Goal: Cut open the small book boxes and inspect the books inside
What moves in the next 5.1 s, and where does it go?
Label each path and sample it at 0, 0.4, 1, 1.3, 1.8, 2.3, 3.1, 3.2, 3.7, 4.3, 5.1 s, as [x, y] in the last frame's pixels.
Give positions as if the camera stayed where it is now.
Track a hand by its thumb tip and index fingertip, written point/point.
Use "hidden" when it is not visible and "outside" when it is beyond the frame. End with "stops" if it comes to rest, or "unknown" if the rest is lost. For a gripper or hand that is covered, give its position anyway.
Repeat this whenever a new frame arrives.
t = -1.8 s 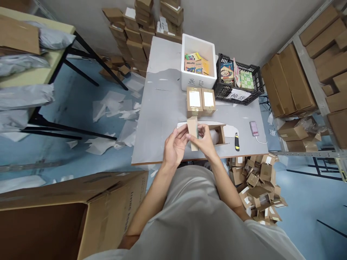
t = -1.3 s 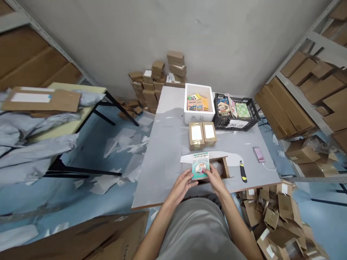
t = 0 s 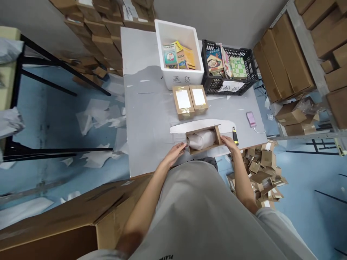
open cardboard box with plastic padding: [203, 139] [213, 145] [256, 177] [279, 186] [305, 224] [297, 207] hidden hidden hidden hidden hidden
left hand: [187, 143]/[185, 144] [198, 144]/[195, 143] [255, 166]/[249, 160] [281, 176]/[276, 172] [314, 217]/[308, 212] [280, 178]/[277, 179] [226, 200]/[222, 189] [218, 210]/[215, 198] [203, 204]/[202, 191] [190, 138]/[183, 135] unknown
right hand: [219, 136]/[219, 138] [227, 149]/[226, 148] [269, 192]/[258, 190] [291, 204]/[280, 200] [292, 244]/[284, 238] [281, 193]/[276, 192] [248, 176]/[244, 173] [241, 183]/[237, 179] [225, 185]/[221, 179] [208, 140]/[203, 141] [223, 129]/[215, 131]

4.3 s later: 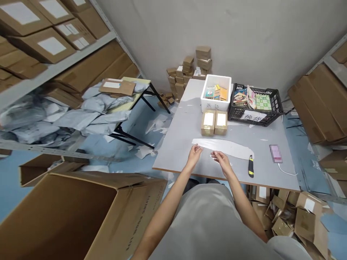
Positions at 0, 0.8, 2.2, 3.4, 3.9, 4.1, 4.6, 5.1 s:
taped cardboard box with white labels: [208, 122] hidden [207, 159] [210, 159] stops
right hand: [215, 152]/[212, 154] [233, 147]/[227, 150] [217, 164]/[217, 157] [223, 168]/[221, 162] [212, 159]/[224, 149] [210, 159]/[224, 149] [213, 160]/[227, 150] [214, 161]/[225, 150]

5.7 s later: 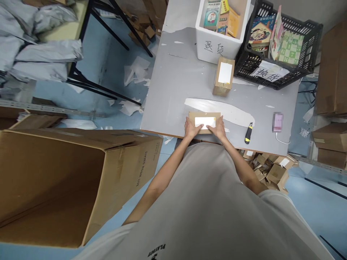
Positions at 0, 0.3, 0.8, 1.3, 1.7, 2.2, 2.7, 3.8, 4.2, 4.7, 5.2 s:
left hand: [203, 125]/[186, 116] [202, 126]/[186, 116] [184, 124]/[179, 118] unknown
right hand: [205, 126]/[222, 116] [207, 127]/[221, 116] [215, 125]/[224, 118] [219, 133]/[219, 131] [219, 125]/[220, 127] [219, 127]/[219, 130] [217, 134]/[217, 131] [219, 136]/[217, 131] [220, 124]/[219, 126] [217, 124]/[218, 127] [217, 129]/[217, 129]

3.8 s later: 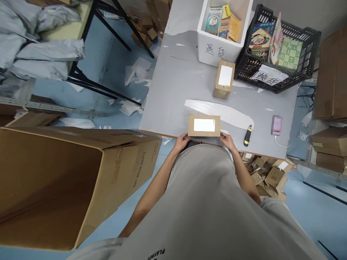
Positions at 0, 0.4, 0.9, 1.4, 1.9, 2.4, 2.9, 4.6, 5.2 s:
taped cardboard box with white labels: [204, 126] [204, 125] [202, 126] [202, 129] [203, 128] [203, 127] [202, 126] [226, 126] [231, 123]
left hand: [192, 137]/[192, 133] [189, 127]/[186, 123] [189, 126]/[186, 125] [188, 130]/[186, 127] [187, 134]/[186, 125] [188, 130]/[187, 124] [187, 131]/[184, 125] [223, 142]/[227, 134] [216, 134]/[218, 130]
right hand: [218, 137]/[216, 132] [219, 126]/[218, 128] [217, 125]/[217, 129] [216, 131]/[216, 131] [219, 132]/[217, 132] [216, 140]/[215, 131] [216, 135]/[216, 129] [239, 127]/[233, 127] [220, 126]/[234, 117]

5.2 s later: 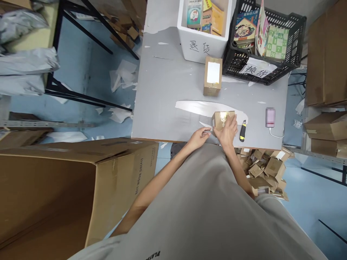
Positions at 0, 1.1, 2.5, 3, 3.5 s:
taped cardboard box with white labels: [224, 121] [206, 128] [189, 124] [169, 123] [180, 124]
left hand: [210, 134]/[212, 129] [207, 141]/[204, 129] [177, 127]/[179, 126] [165, 125]/[167, 125] unknown
right hand: [213, 126]/[227, 115] [220, 126]/[220, 123] [197, 128]/[202, 123] [155, 133]/[158, 130] [177, 129]/[191, 122]

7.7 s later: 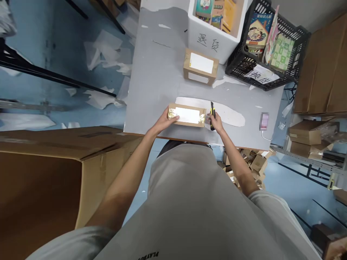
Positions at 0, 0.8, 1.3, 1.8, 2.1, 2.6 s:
taped cardboard box with white labels: [187, 116] [187, 123] [186, 124] [187, 124] stops
black and yellow utility knife: [213, 116] [203, 121] [188, 125] [186, 124] [186, 125] [208, 126]
left hand: [180, 116]/[174, 104] [177, 129]/[177, 115] [175, 130]/[178, 120] [176, 130]/[179, 119] stops
right hand: [209, 113]/[210, 115] [198, 121]/[202, 125] [181, 126]/[190, 127] [179, 126]/[189, 125] [179, 126]/[188, 126] [206, 126]/[209, 127]

